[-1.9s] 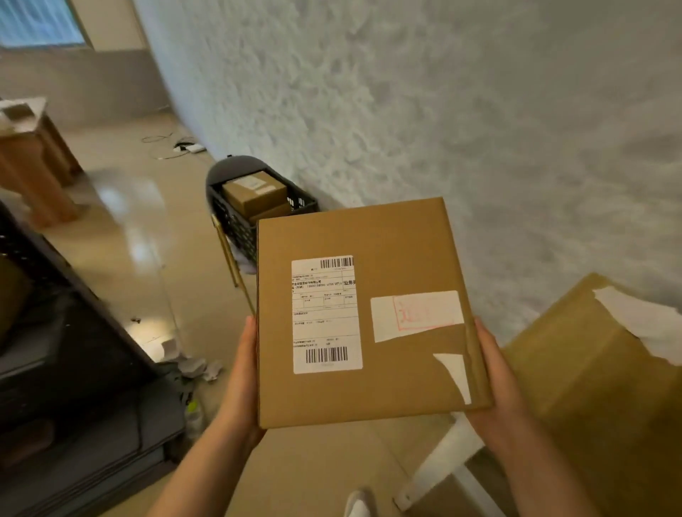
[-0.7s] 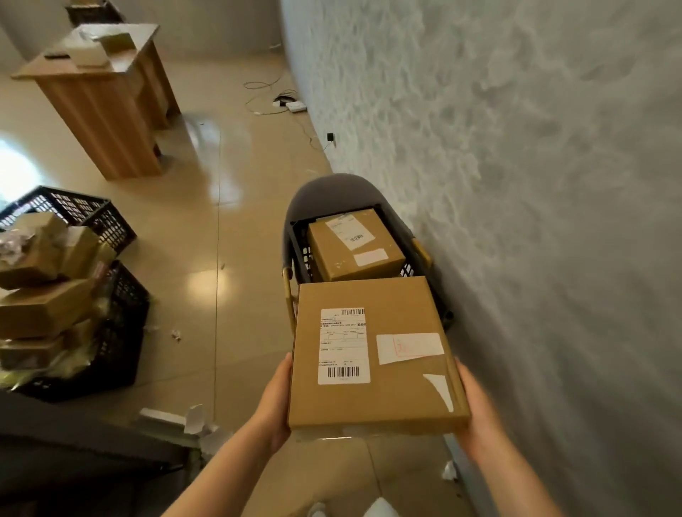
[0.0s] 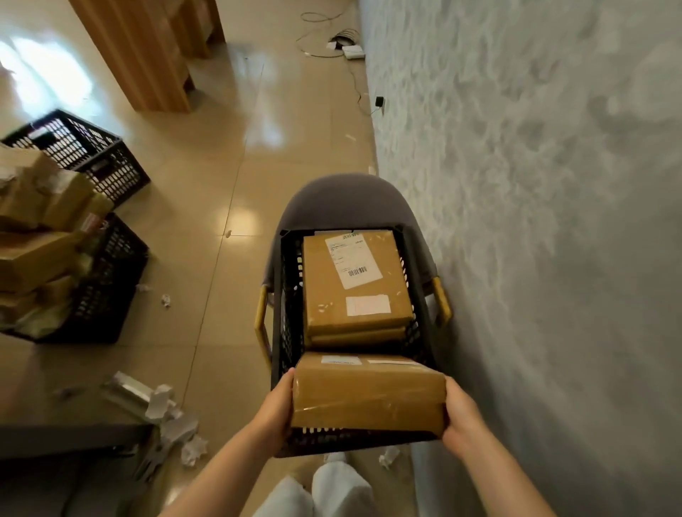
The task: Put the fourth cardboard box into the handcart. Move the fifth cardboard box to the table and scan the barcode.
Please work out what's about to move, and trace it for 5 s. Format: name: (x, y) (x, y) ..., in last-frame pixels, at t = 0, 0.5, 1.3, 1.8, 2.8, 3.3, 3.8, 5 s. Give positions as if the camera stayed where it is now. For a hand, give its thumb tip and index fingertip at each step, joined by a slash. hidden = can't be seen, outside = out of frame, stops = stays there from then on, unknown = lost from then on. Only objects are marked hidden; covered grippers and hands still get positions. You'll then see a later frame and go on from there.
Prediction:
cardboard box with shipping label and curved sticker remnant: (369, 392) (355, 363) (363, 356) (348, 376) hidden hidden hidden hidden
left hand: (298, 368)/(317, 381) (295, 358)/(296, 371) (330, 363)/(317, 335) (357, 437)/(378, 414) unknown
right hand: (437, 374)/(420, 380) (407, 340)/(405, 351) (406, 364)/(422, 348) outside unknown

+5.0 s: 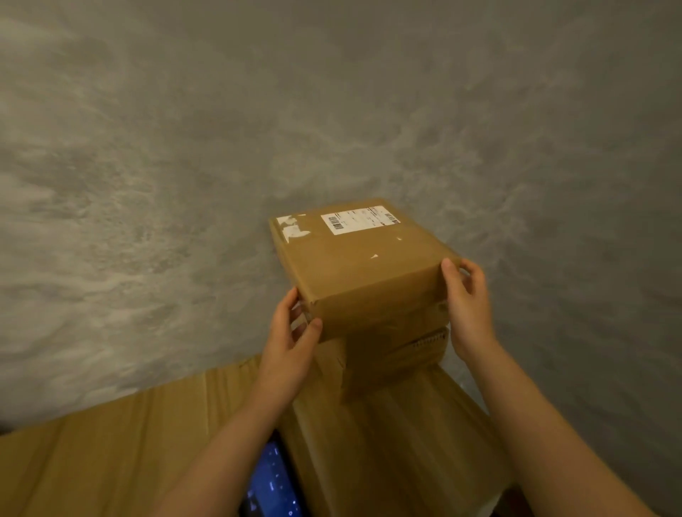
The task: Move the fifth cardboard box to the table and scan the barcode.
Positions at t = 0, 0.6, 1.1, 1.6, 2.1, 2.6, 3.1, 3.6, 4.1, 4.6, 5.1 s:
cardboard box with shipping label and torn white sticker scraps: (360, 260) (234, 333) (138, 460) (107, 473) (125, 436) (123, 437) (132, 435) (118, 434) (118, 435) (118, 435) (127, 434)
black handheld barcode scanner with blue screen: (271, 483) (271, 483) (271, 483) (271, 483) (263, 493) (259, 493) (236, 452) (53, 479) (34, 498) (24, 508) (124, 496)
left hand: (314, 316)/(296, 283) (94, 430)/(112, 393) outside outside outside outside outside outside outside outside outside
right hand: (448, 259)/(457, 255) (295, 309)/(317, 305) (206, 382)/(213, 383) (196, 393)/(215, 373) (216, 514)/(282, 432) outside/(269, 465) (210, 486)/(248, 450) (28, 513)/(97, 459) outside/(84, 481) outside/(92, 480) outside/(184, 462)

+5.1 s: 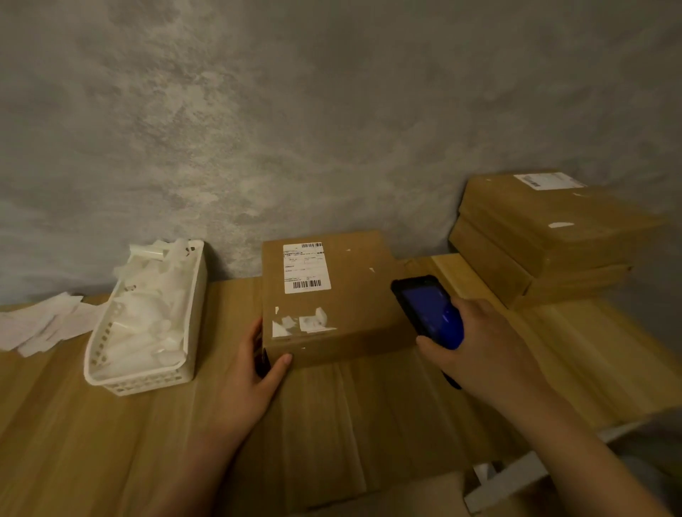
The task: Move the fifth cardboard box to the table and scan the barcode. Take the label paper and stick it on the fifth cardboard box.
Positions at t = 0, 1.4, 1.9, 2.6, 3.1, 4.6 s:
black handheld barcode scanner with blue screen: (432, 319) (480, 393) hidden hidden hidden hidden
white adhesive label with red stamp: hidden hidden hidden (55, 319) (56, 314) (105, 329)
left hand: (288, 356)/(263, 313) (172, 398)/(172, 363) (42, 347)/(49, 336) (48, 332)/(51, 335) outside/(14, 317) (44, 337)/(54, 346)
right hand: (415, 337)/(440, 313) (300, 321)/(304, 286) (141, 313)/(149, 291) (135, 305)/(140, 287) (91, 285)/(98, 291) (107, 315)/(107, 309)

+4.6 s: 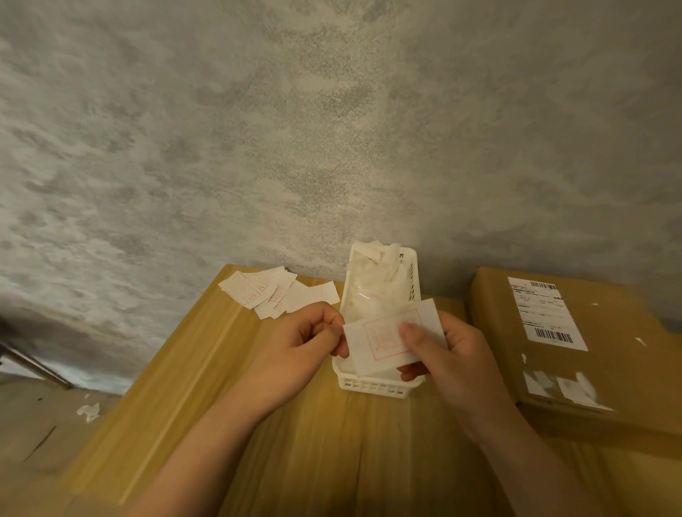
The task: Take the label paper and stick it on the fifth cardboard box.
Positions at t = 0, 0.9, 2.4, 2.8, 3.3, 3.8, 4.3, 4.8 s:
white adhesive label with red stamp: (394, 337) (416, 322) (387, 324) (383, 327) (387, 338) (458, 296) (490, 287) (485, 290)
translucent white label backing paper: hidden hidden hidden hidden (372, 350) (323, 276) (392, 246) (385, 255)
left hand: (335, 325)/(348, 338) (374, 348)/(377, 354) (377, 345)/(380, 346) (384, 354)/(388, 355) (365, 356)/(365, 358) (301, 291)/(290, 291) (380, 244)/(376, 245) (383, 248)/(374, 249)
right hand: (403, 325)/(399, 317) (427, 315)/(422, 307) (404, 329)/(415, 305) (385, 355)/(381, 347) (397, 342)/(397, 344) (503, 306)/(490, 304) (519, 292)/(507, 287) (511, 296)/(498, 291)

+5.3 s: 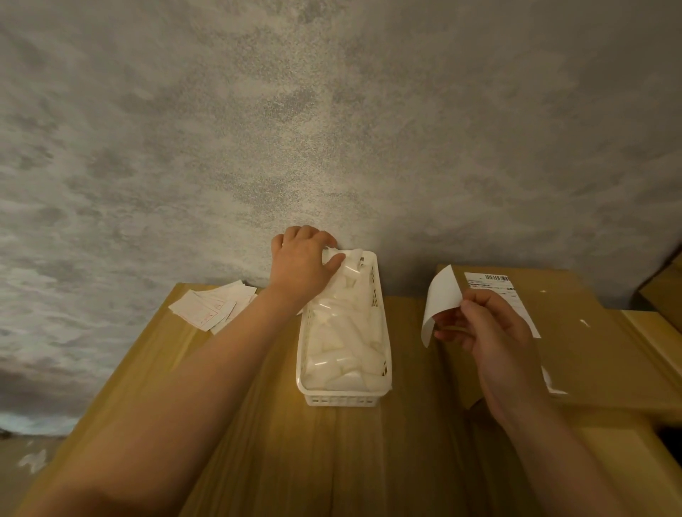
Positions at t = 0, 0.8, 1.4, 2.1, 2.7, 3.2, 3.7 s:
white adhesive label with red stamp: (441, 298) (579, 319) (628, 363) (620, 375) (614, 375) (629, 378) (617, 378)
left hand: (342, 252)/(333, 241) (548, 333)/(555, 331) (603, 353)/(580, 367) (600, 367)/(573, 344) (595, 368)/(567, 341) (609, 360)/(580, 342) (626, 419)/(563, 363)
right hand: (464, 301)/(450, 300) (581, 372)/(565, 365) (667, 363)/(672, 383) (644, 373)/(670, 393) (639, 376)/(656, 387) (672, 372)/outside (644, 411)/(620, 356)

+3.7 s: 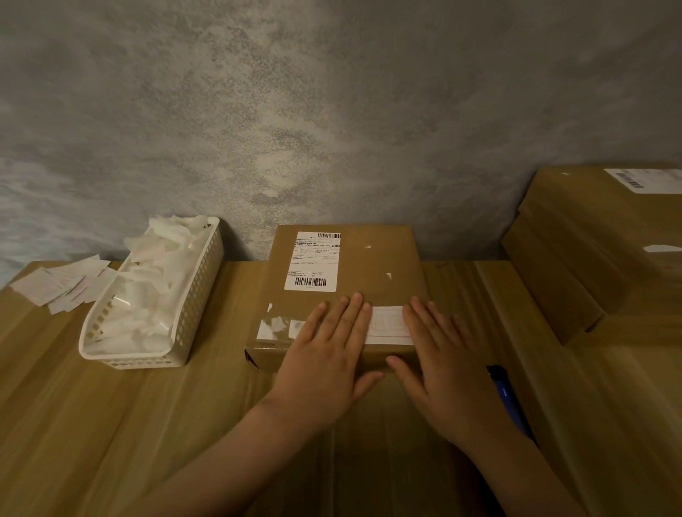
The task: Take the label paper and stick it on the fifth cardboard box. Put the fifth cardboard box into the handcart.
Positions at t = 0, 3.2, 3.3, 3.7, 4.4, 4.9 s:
cardboard box with shipping label and torn white sticker scraps: (345, 290) outside outside outside outside outside
white adhesive label with red stamp: (388, 325) outside outside outside hidden hidden
left hand: (380, 362)/(357, 314) outside outside outside outside outside
right hand: (389, 354)/(403, 304) outside outside outside outside outside

